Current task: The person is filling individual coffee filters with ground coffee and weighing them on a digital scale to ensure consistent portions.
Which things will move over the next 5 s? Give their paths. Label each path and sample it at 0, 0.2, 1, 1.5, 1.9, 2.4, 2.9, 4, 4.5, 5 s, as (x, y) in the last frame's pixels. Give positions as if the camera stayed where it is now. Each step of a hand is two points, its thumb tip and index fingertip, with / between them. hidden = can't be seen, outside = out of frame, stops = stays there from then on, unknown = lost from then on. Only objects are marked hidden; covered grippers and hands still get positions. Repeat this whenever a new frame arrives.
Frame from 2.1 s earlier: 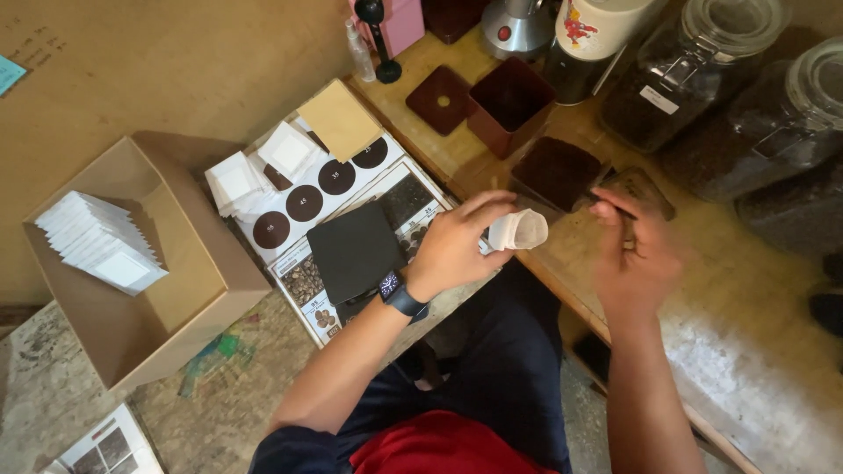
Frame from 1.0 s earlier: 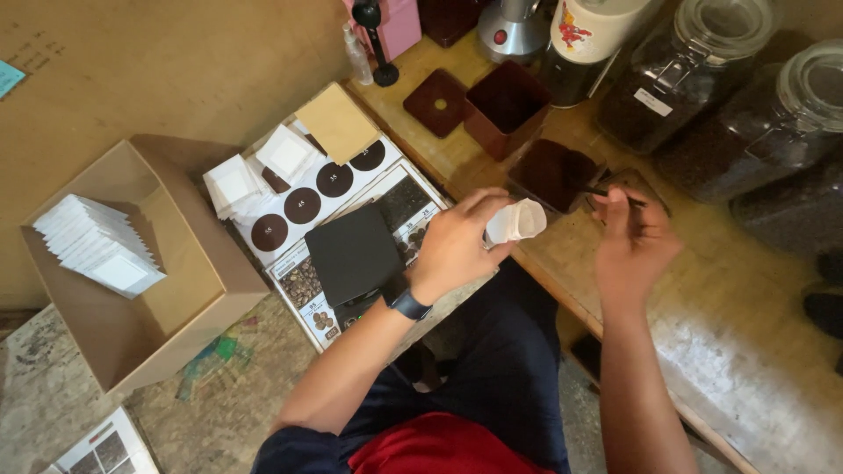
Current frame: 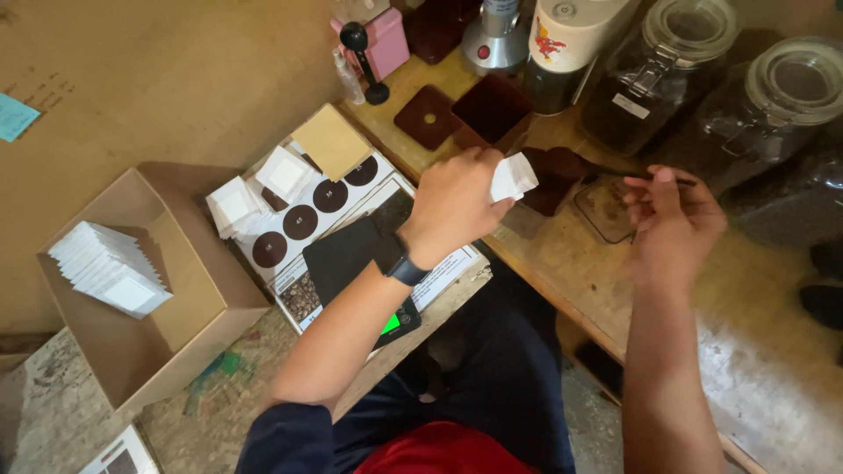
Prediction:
white paper coffee filter bag: (512, 178) (529, 170) (518, 166) (491, 186) (492, 185) (516, 178) (537, 169) (407, 228) (343, 266) (351, 272)
black long-handled spoon: (616, 172) (624, 164) (635, 154) (578, 181) (602, 175) (629, 166) (620, 170) (583, 187) hidden hidden
left hand: (510, 200)/(492, 173) (522, 193)/(504, 169) (525, 186)/(505, 158) (501, 205)/(480, 178) (499, 203)/(478, 174) (514, 199)/(494, 175) (544, 188)/(523, 156) (424, 245)/(406, 214) (352, 284)/(338, 253) (360, 289)/(343, 268)
right hand: (661, 169)/(650, 173) (665, 158)/(653, 165) (680, 162)/(670, 161) (578, 181)/(574, 179) (625, 172)/(618, 175) (670, 160)/(660, 169) (642, 172)/(633, 168) (604, 187)/(604, 183) (601, 227)/(620, 226) (515, 272)/(529, 264)

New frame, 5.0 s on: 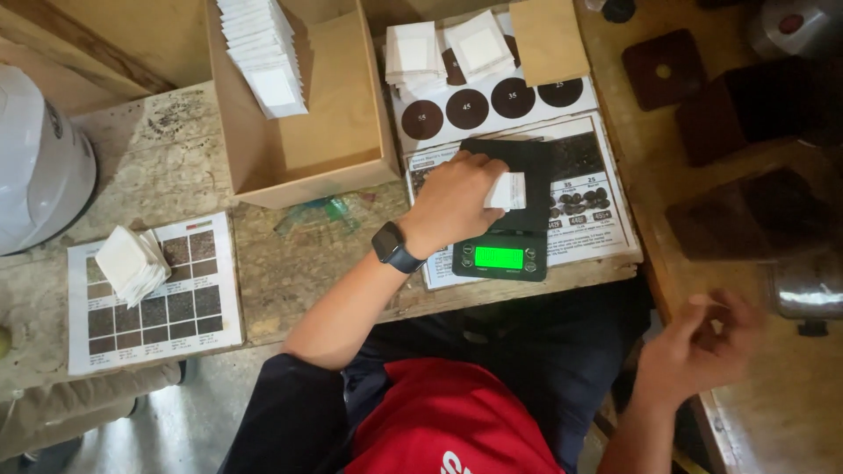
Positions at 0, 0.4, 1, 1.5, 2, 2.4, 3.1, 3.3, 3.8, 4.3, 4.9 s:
white paper coffee filter bag: (506, 191) (505, 192) (497, 194) (497, 194) (497, 194) (497, 194) (510, 190) (533, 197) (531, 178) (524, 183) (524, 189)
left hand: (500, 213)/(496, 183) (499, 216)/(502, 172) (499, 203)/(488, 152) (488, 183)/(484, 153) (487, 184)/(482, 154) (492, 191)/(490, 161) (503, 211)/(507, 168) (520, 213)/(519, 168) (518, 201)/(516, 168) (516, 201)/(510, 175) (519, 200)/(511, 186)
right hand: (705, 294)/(717, 292) (666, 293)/(678, 286) (646, 284)/(659, 277) (647, 281)/(659, 275) (650, 281)/(660, 276) (649, 281)/(659, 275) (570, 240)/(582, 224) (542, 213)/(547, 190) (534, 196)/(539, 186) (524, 205)/(542, 196) (523, 213)/(532, 201)

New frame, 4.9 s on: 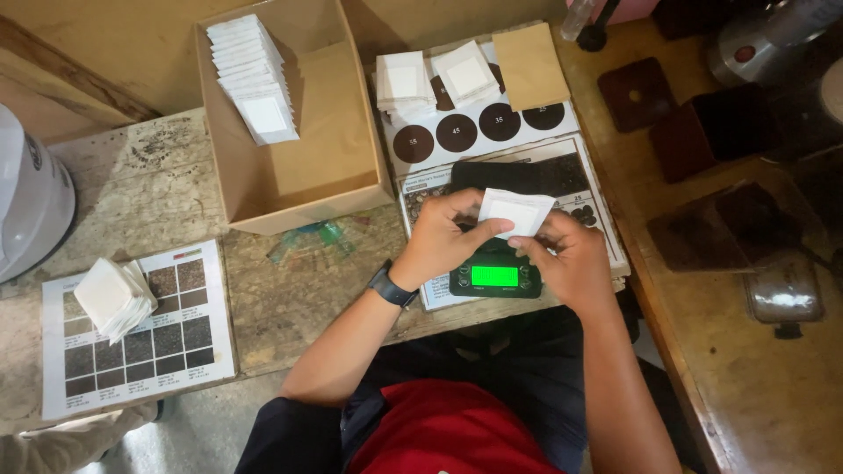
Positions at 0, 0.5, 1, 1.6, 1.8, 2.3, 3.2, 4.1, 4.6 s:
white paper coffee filter bag: (515, 213) (501, 224) (481, 232) (360, 206) (260, 138) (286, 140) (285, 132) (286, 134) (268, 126)
black digital scale with green display: (495, 232) (495, 232) (493, 233) (476, 237) (479, 236) (483, 234) (488, 235) stops
left hand: (511, 224)/(502, 211) (503, 233)/(504, 197) (481, 235)/(479, 222) (351, 199)/(364, 203) (248, 149)/(264, 133) (267, 134)/(289, 110) (258, 115)/(281, 101) (274, 125)/(291, 107) (288, 89)/(298, 76)
right hand: (514, 236)/(522, 224) (508, 233)/(516, 214) (494, 237)/(503, 229) (459, 256)/(464, 221) (479, 246)/(485, 218) (491, 248)/(492, 230) (506, 252)/(505, 236) (518, 254)/(518, 240) (540, 251)/(524, 254)

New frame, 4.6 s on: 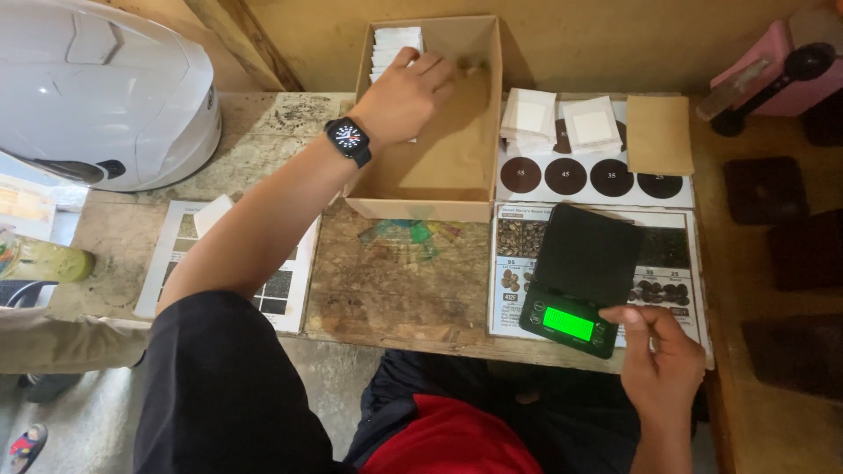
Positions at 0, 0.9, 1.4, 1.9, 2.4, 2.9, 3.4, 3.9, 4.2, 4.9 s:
white paper coffee filter bag: (590, 124) (602, 132) (601, 129) (616, 110) (649, 220) (691, 267) (793, 320) (840, 365) (815, 369) (790, 358)
left hand: (432, 96)/(445, 87) (585, 140)/(583, 130) (583, 144)/(584, 140) (597, 106)/(594, 116) (651, 253)/(657, 245) (701, 300)/(700, 291) (778, 338)/(776, 334) (780, 396)/outside (810, 386)/outside (777, 375)/(822, 353)
right hand: (632, 311)/(613, 309) (662, 339)/(655, 327) (660, 336)/(655, 325) (659, 318)/(653, 306) (658, 260)/(651, 248) (683, 308)/(693, 298) (776, 342)/(777, 341) (824, 381)/(827, 391) outside outside

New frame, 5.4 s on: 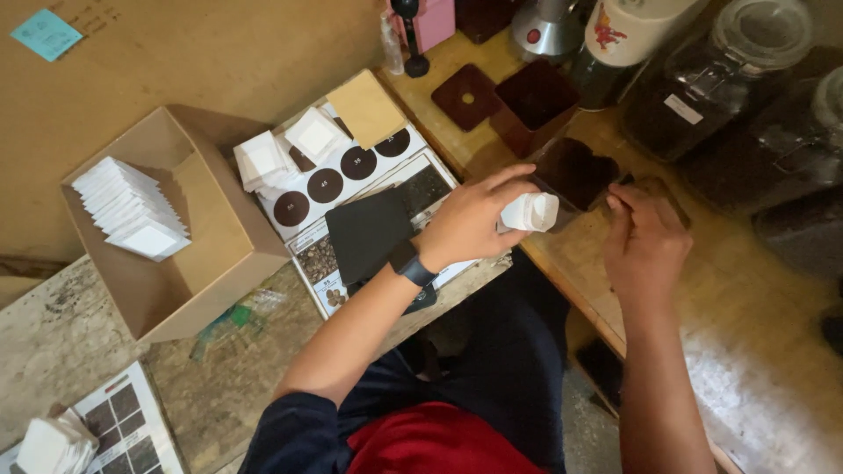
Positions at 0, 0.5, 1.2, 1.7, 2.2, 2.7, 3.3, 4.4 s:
white paper coffee filter bag: (529, 212) (528, 209) (523, 181) (554, 159) (593, 158) (555, 154) (524, 168) (542, 163)
black long-handled spoon: (616, 186) (625, 185) (642, 184) (673, 168) (670, 163) (682, 157) (627, 175) (638, 175)
left hand: (525, 233)/(537, 196) (523, 230)/(534, 191) (522, 206)/(527, 160) (548, 185)/(554, 140) (580, 184)/(592, 132) (561, 179)/(553, 132) (529, 191)/(516, 150) (544, 187)/(537, 139)
right hand: (618, 196)/(616, 190) (648, 189)/(637, 187) (672, 182)/(658, 186) (719, 168)/(701, 173) (702, 157)/(691, 161) (736, 167)/(717, 166) (629, 176)/(625, 172) (677, 174)/(672, 177)

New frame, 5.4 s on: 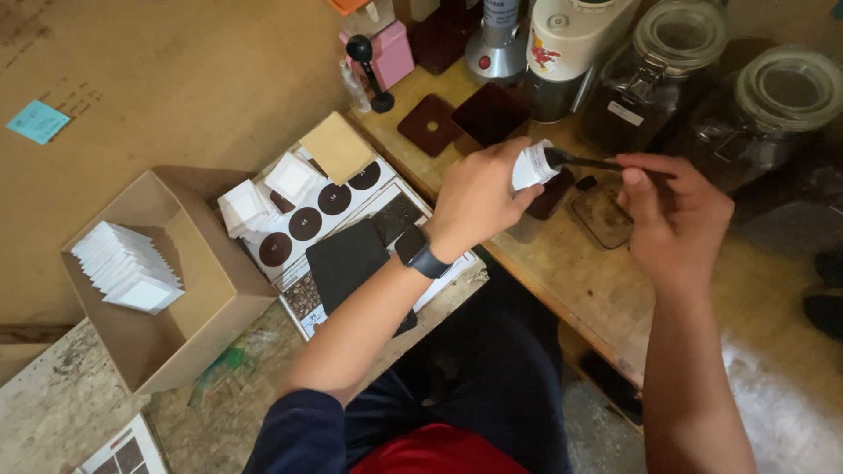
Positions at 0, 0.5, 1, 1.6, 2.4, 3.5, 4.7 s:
white paper coffee filter bag: (533, 165) (516, 171) (397, 235) (347, 268) (343, 276) (346, 275) (426, 223)
black long-handled spoon: (605, 165) (630, 166) (582, 181) (585, 180) (585, 180) (585, 180) (564, 187)
left hand: (539, 188)/(528, 143) (527, 195)/(511, 154) (411, 252)/(398, 217) (342, 286)/(340, 257) (359, 296)/(334, 247) (351, 301)/(345, 254) (434, 241)/(422, 201)
right hand: (631, 166)/(624, 162) (679, 167)/(667, 172) (609, 179)/(608, 181) (640, 185)/(647, 207) (612, 227)/(605, 230) (607, 215)/(619, 204) (568, 196)/(565, 190)

